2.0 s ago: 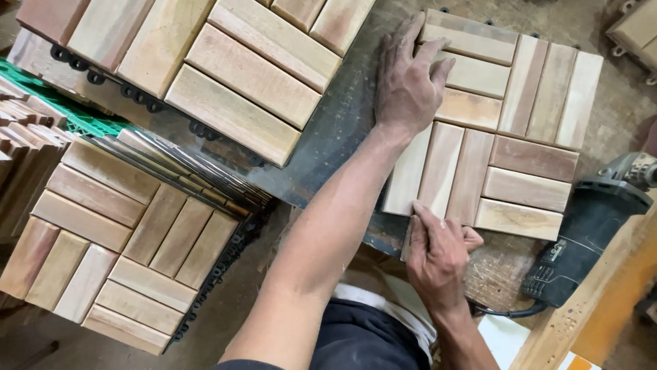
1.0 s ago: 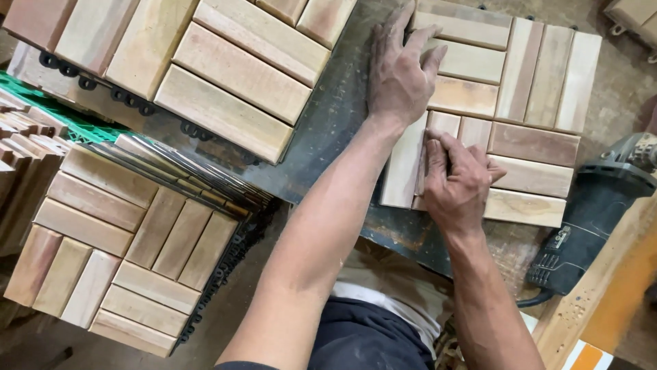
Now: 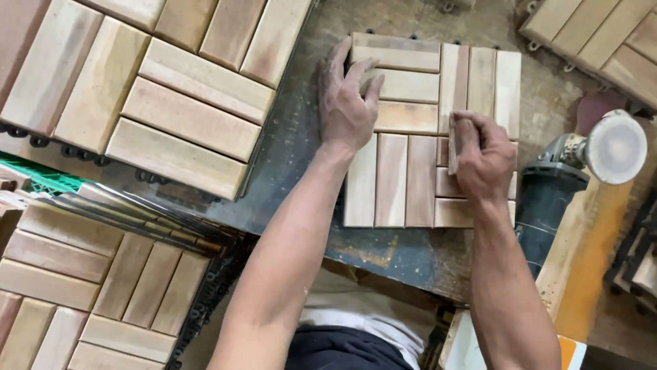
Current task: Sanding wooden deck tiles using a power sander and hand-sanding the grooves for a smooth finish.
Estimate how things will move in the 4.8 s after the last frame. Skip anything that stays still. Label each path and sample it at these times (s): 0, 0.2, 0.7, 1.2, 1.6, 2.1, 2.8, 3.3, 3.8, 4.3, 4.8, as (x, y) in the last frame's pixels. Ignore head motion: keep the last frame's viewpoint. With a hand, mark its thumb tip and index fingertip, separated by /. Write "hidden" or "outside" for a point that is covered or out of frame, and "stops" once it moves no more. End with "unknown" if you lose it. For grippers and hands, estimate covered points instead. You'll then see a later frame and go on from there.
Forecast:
wooden deck tile: (436, 135) (434, 133) (435, 138) (432, 150) stops
folded piece of sandpaper: (453, 146) (448, 86) (441, 97) (430, 168) (411, 239) (423, 274) (439, 128) (415, 228) (404, 286) (457, 88) (442, 112)
right hand: (463, 123)/(457, 113) (462, 55)/(455, 53) (451, 69)/(441, 66) (440, 147)/(435, 140) (418, 222)/(419, 211) (435, 257)/(437, 246) (452, 103)/(446, 98) (425, 210)/(424, 198) (416, 273)/(416, 257) (474, 65)/(469, 58) (451, 88)/(448, 85)

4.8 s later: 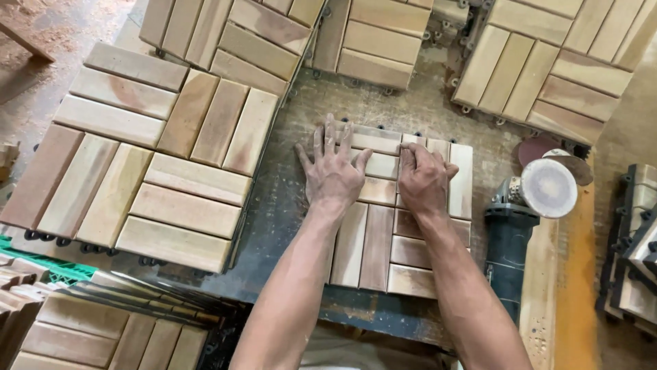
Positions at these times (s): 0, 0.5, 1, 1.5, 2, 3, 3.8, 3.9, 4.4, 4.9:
folded piece of sandpaper: (400, 170) (395, 218) (388, 266) (391, 291) (456, 301) (370, 339) (332, 250) (331, 270) (350, 333) (364, 254)
left hand: (375, 151)/(351, 126) (373, 152)/(348, 126) (371, 150)/(345, 121) (371, 154)/(345, 125) (359, 198)/(328, 165) (381, 168)/(363, 136) (339, 149)/(334, 129) stops
right hand: (402, 150)/(401, 147) (398, 202)/(396, 196) (393, 255)/(391, 242) (405, 288)/(408, 272) (468, 285)/(471, 273) (377, 324)/(366, 308) (332, 236)/(332, 224) (330, 255)/(329, 241) (354, 313)/(353, 294) (363, 237)/(364, 227)

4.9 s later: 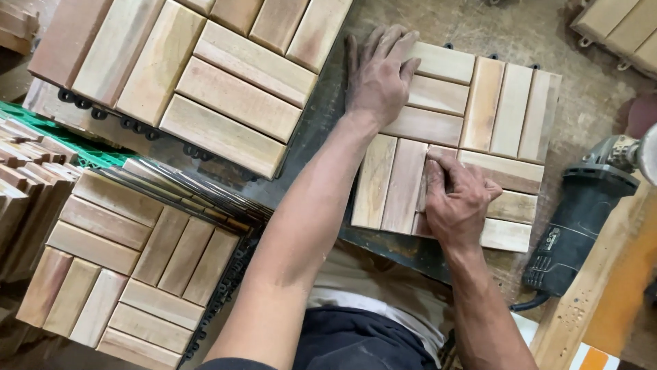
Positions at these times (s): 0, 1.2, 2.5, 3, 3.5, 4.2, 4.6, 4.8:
wooden deck tile: (458, 148) (458, 146) (453, 162) (451, 158) (439, 162) (453, 152) stops
folded piece of sandpaper: (423, 185) (421, 196) (433, 238) (470, 279) (435, 303) (446, 229) (429, 165) (424, 184)
left hand: (418, 59)/(417, 33) (418, 57)/(417, 32) (424, 66)/(423, 44) (421, 95)/(403, 53) (430, 120)/(407, 82) (473, 100)/(464, 55) (451, 92)/(439, 48) (451, 91)/(437, 49)
right hand: (428, 165)/(429, 155) (425, 177)/(423, 165) (439, 222)/(436, 210) (487, 265)/(486, 252) (451, 281)/(447, 270) (455, 206)/(450, 195) (440, 143)/(439, 138) (433, 167)/(434, 160)

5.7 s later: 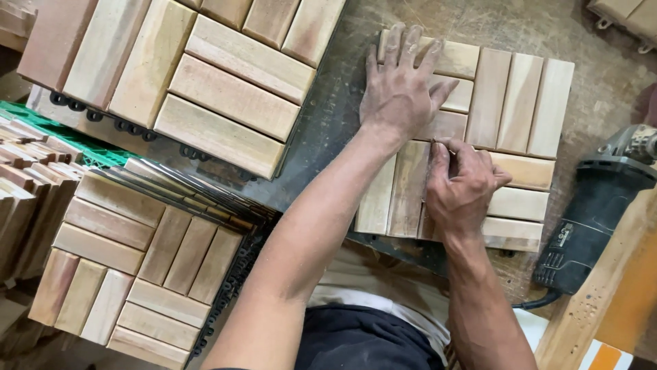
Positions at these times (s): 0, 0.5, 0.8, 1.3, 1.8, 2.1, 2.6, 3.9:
folded piece of sandpaper: (429, 170) (415, 246) (422, 273) (426, 197) (403, 185) (393, 198) (386, 270) (401, 236)
left hand: (455, 83)/(439, 40) (455, 82)/(438, 41) (453, 82)/(438, 41) (451, 78)/(438, 42) (439, 76)/(435, 45) (443, 74)/(436, 46) (439, 72)/(433, 47) (433, 72)/(430, 47)
right hand: (437, 151)/(439, 147) (419, 230)/(422, 218) (429, 254)/(430, 246) (429, 178)/(428, 169) (414, 166)/(411, 156) (397, 174)/(393, 164) (391, 256)/(389, 238) (410, 220)/(406, 204)

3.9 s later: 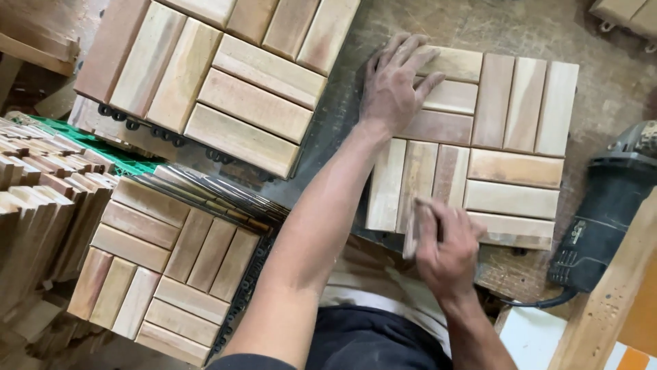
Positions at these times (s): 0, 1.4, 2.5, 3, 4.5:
folded piece of sandpaper: (412, 231) (477, 187) (488, 153) (471, 240) (487, 151)
left hand: (439, 76)/(435, 54) (459, 82)/(447, 49) (461, 86)/(450, 51) (458, 87)/(447, 51) (462, 80)/(446, 48)
right hand: (420, 215)/(416, 201) (474, 171)/(472, 159) (486, 144)/(485, 137) (469, 229)/(475, 217) (485, 134)/(483, 132)

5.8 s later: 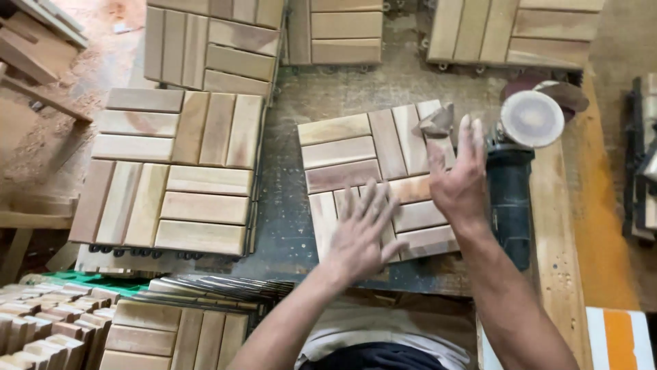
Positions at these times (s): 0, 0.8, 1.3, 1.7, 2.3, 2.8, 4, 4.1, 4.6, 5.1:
wooden deck tile: (382, 182) (388, 171) (385, 165) (383, 164) (386, 168) (386, 166) (384, 163) (387, 154) (408, 139) (387, 100)
folded piece of sandpaper: (436, 122) (488, 86) (488, 86) (488, 86) (488, 86) (488, 86) (488, 86) (488, 86) hidden hidden
left hand: (409, 238)/(397, 196) (361, 189)/(342, 158) (302, 155)/(299, 135) (320, 153)/(311, 129) (359, 240)/(313, 208) (339, 239)/(290, 198) (338, 200)/(301, 185) (335, 198)/(300, 175) (333, 186)/(296, 158) (323, 125)/(293, 108)
right hand: (431, 147)/(465, 119) (423, 111)/(460, 94) (310, 169)/(328, 132) (339, 251)/(347, 208) (421, 238)/(457, 201) (455, 256)/(487, 213) (454, 201)/(462, 194) (461, 197)/(460, 188) (509, 179)/(551, 133) (482, 108)/(489, 95)

